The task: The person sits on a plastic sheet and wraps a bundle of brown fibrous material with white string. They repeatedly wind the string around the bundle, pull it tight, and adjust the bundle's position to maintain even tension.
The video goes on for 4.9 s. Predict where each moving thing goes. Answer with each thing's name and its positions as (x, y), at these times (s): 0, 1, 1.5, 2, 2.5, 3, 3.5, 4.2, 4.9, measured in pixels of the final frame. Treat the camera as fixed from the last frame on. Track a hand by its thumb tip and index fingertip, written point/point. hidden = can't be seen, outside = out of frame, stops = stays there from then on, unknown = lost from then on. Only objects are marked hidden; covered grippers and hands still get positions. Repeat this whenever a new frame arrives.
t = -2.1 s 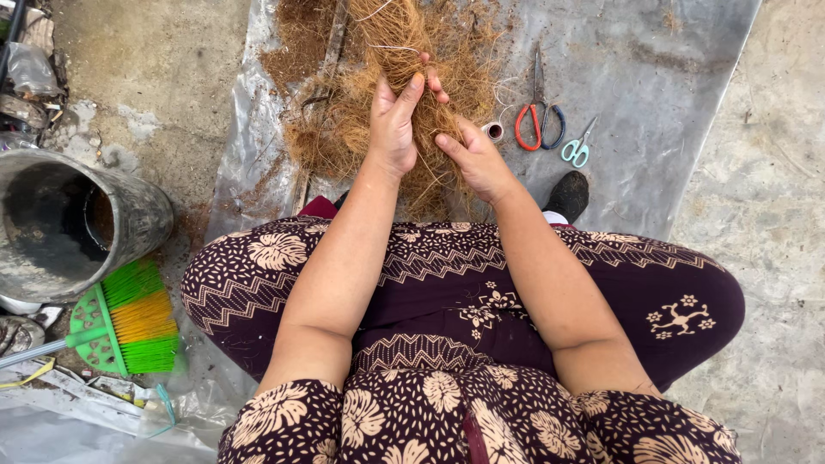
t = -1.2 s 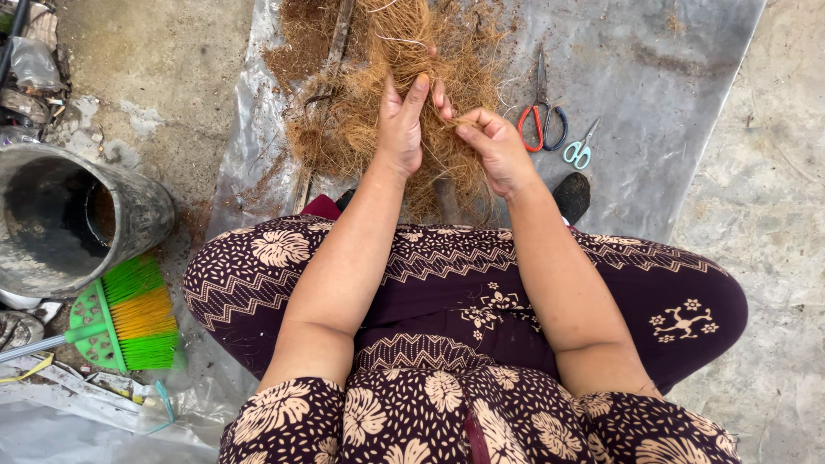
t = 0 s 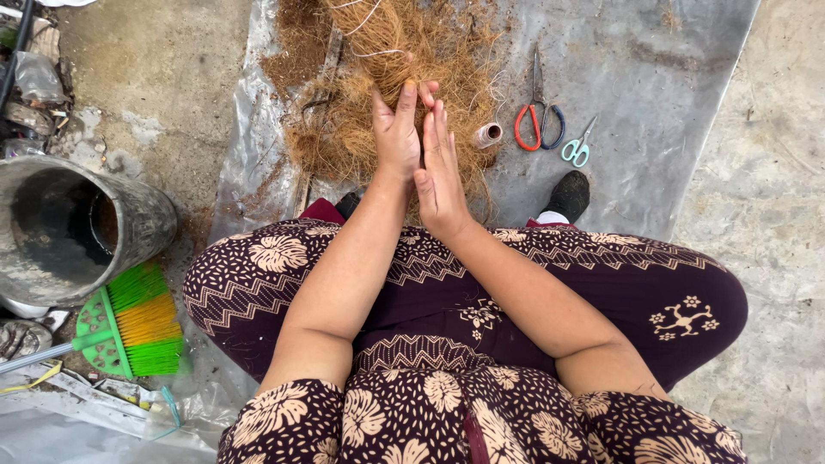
coconut fiber bundle on a stick: (400, 73) (419, 74) (401, 71) (397, 68) (383, 69) (391, 71) (392, 72) (379, 66) (382, 81)
white string: (379, 53) (409, 51) (383, 35) (368, 33) (342, 30) (358, 32) (361, 32) (341, 22) (351, 47)
left hand: (410, 88)/(408, 67) (433, 89)/(450, 71) (408, 68)/(423, 60) (402, 62)/(414, 48) (373, 60)/(389, 45) (385, 63)/(403, 48) (386, 63)/(407, 52) (364, 53)/(389, 41) (365, 72)/(406, 69)
right hand: (421, 168)/(432, 111) (441, 138)/(434, 132) (450, 143)/(461, 127) (421, 176)/(418, 162) (414, 182)/(423, 187) (452, 147)/(460, 139) (451, 128)/(459, 128) (461, 184)/(451, 166) (450, 133)/(446, 134)

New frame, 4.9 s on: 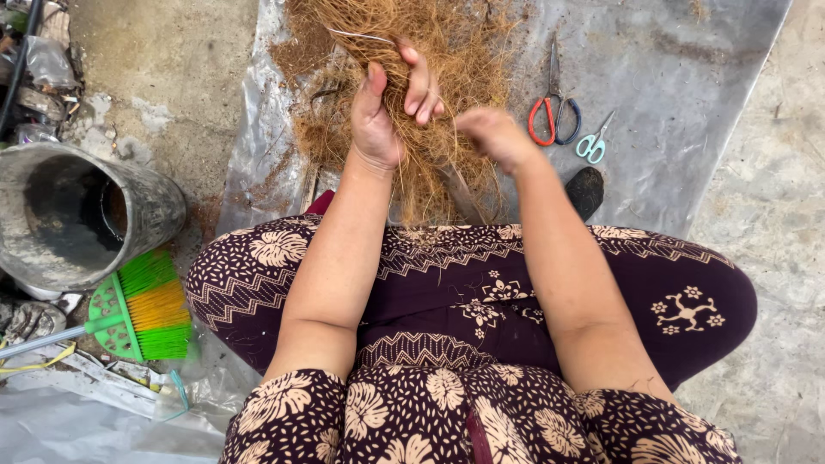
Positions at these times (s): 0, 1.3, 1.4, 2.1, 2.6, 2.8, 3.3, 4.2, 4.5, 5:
coconut fiber bundle on a stick: (392, 72) (405, 64) (412, 68) (372, 60) (378, 60) (373, 62) (377, 67) (381, 71) (417, 73) (421, 68)
white string: (361, 36) (493, 46) (493, 46) (320, 5) (308, 6) (307, 12) (328, 26) (331, 33) (388, 23) (399, 19)
left hand: (375, 62)/(417, 60) (392, 54)/(422, 54) (403, 55)/(432, 58) (333, 31)/(354, 18) (342, 33)/(361, 13) (331, 35)/(351, 16) (354, 47)/(382, 41) (354, 53)/(384, 42) (408, 57)/(435, 47) (411, 55)/(436, 34)
right hand: (462, 124)/(457, 126) (690, 40)/(664, 60) (661, 35)/(644, 45) (492, 124)/(493, 118) (406, 164)/(407, 139) (406, 157)/(404, 160) (435, 101)/(452, 93) (414, 138)/(413, 112) (429, 141)/(424, 128) (435, 133)/(437, 78)

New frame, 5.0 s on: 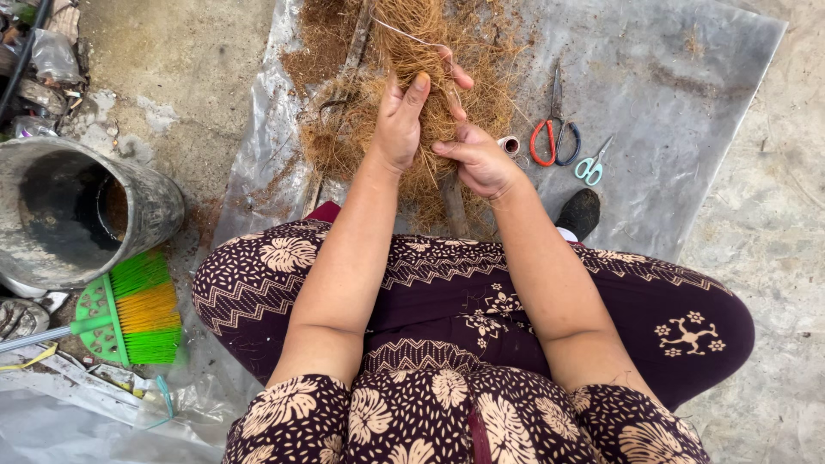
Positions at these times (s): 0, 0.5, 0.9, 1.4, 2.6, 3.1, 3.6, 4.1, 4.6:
coconut fiber bundle on a stick: (429, 85) (390, 66) (394, 67) (388, 75) (455, 64) (465, 63) (476, 62) (472, 59) (478, 61)
white string: (412, 37) (363, 30) (360, 30) (360, 51) (448, 60) (461, 66) (478, 67) (494, 56) (483, 55)
left hand: (422, 72)/(447, 54) (380, 61)/(402, 48) (382, 64)/(398, 48) (379, 77)/(402, 60) (455, 85)/(462, 75) (462, 84)/(482, 73) (474, 91)/(486, 77) (476, 90)/(482, 75) (475, 102)/(485, 85)
right hand: (438, 148)/(442, 95) (472, 123)/(475, 106) (406, 170)/(413, 122) (424, 136)/(432, 107) (467, 100)/(479, 91) (536, 124)/(547, 135) (549, 107)/(553, 111) (619, 37)/(617, 39) (503, 85)/(532, 82)

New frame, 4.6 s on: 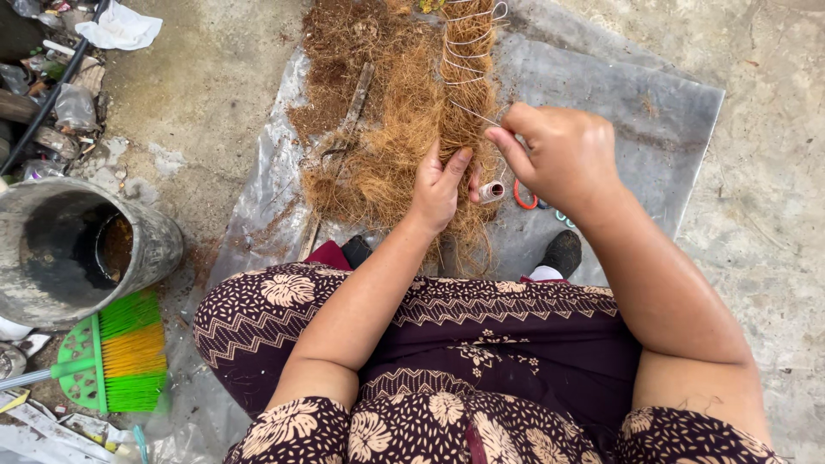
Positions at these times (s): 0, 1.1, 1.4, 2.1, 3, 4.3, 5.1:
coconut fiber bundle on a stick: (465, 116) (470, 115) (463, 108) (474, 116) (483, 118) (477, 119) (480, 126)
white string: (470, 110) (470, 57) (467, 61) (482, 80) (488, 90) (478, 99) (484, 89)
left hand: (464, 150)/(472, 137) (453, 141)/(501, 161) (426, 138)/(473, 122) (425, 145)/(483, 142) (456, 151)/(495, 156) (446, 139)/(489, 188) (452, 130)/(502, 180)
right hand: (489, 135)/(514, 133) (483, 102)/(464, 98) (469, 91)/(479, 84) (485, 121)/(493, 108) (481, 155)/(496, 138) (503, 130)/(494, 110) (491, 138)/(478, 144)

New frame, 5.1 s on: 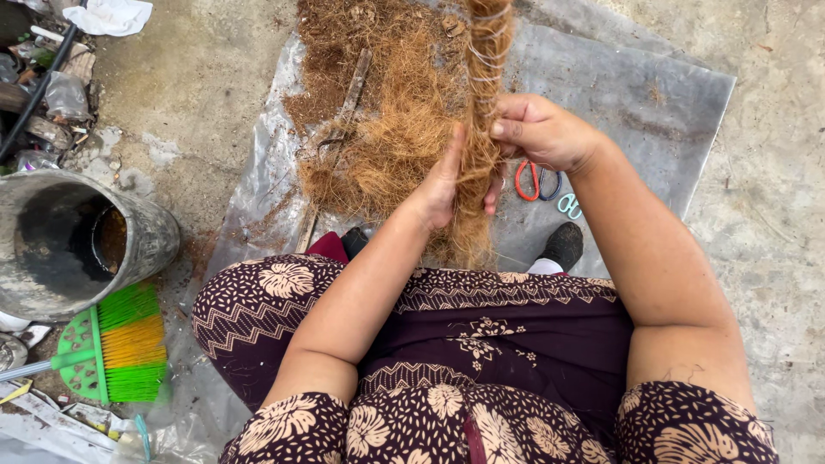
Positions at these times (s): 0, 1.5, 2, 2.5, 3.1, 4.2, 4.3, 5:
coconut fiber bundle on a stick: (481, 116) (479, 112) (467, 109) (443, 108) (450, 106) (443, 109) (464, 109) (492, 116)
white string: (485, 77) (483, 85) (469, 83) (454, 118) (460, 117) (458, 118) (464, 92) (495, 88)
left hand: (452, 121)/(503, 171) (450, 125)/(493, 153) (463, 144)/(481, 132) (434, 130)/(462, 136) (445, 135)/(469, 135) (434, 137)/(468, 140) (443, 145)/(482, 167) (459, 158)/(505, 184)
right hand: (491, 129)/(479, 135) (481, 135)/(472, 106) (474, 132)/(495, 89) (501, 125)/(522, 117) (494, 102)/(507, 103) (505, 122)/(545, 143) (501, 117)/(540, 135) (484, 147)/(469, 149)

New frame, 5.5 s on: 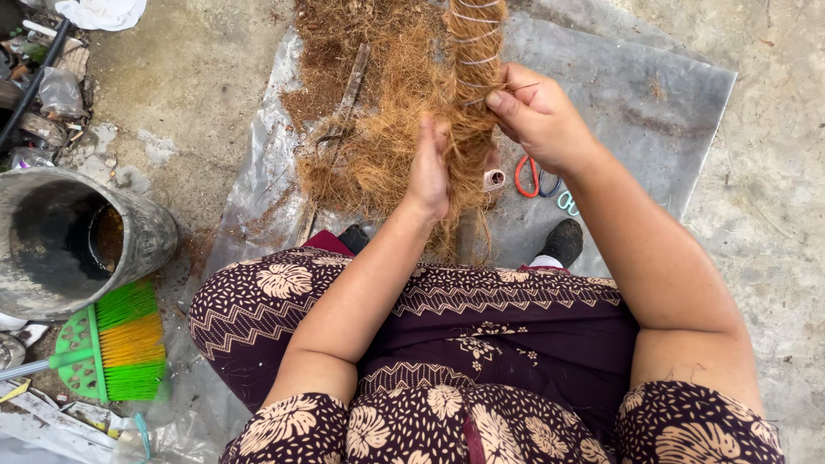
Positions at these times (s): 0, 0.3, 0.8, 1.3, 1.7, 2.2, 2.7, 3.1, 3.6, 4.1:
coconut fiber bundle on a stick: (472, 110) (466, 107) (464, 106) (460, 106) (447, 104) (444, 103) (466, 105) (476, 109) stops
white string: (476, 64) (470, 62) (465, 67) (459, 77) (456, 121) (461, 121) (465, 93) (477, 91) stops
left hand: (425, 109)/(482, 124) (458, 133)/(425, 101) (447, 118)/(426, 89) (449, 130)/(474, 115) (444, 125)/(459, 106) (446, 131)/(455, 114) (446, 140)/(489, 143) (452, 147)/(493, 175) (460, 144)/(492, 139) (457, 145)/(482, 135)
right hand: (494, 98)/(479, 91) (483, 100)/(482, 100) (477, 105)/(485, 107) (473, 111)/(475, 108) (484, 143)/(520, 144) (495, 110)/(506, 135) (484, 161)/(476, 117) (484, 171)/(470, 146) (467, 135)/(493, 108) (494, 125)/(496, 94)

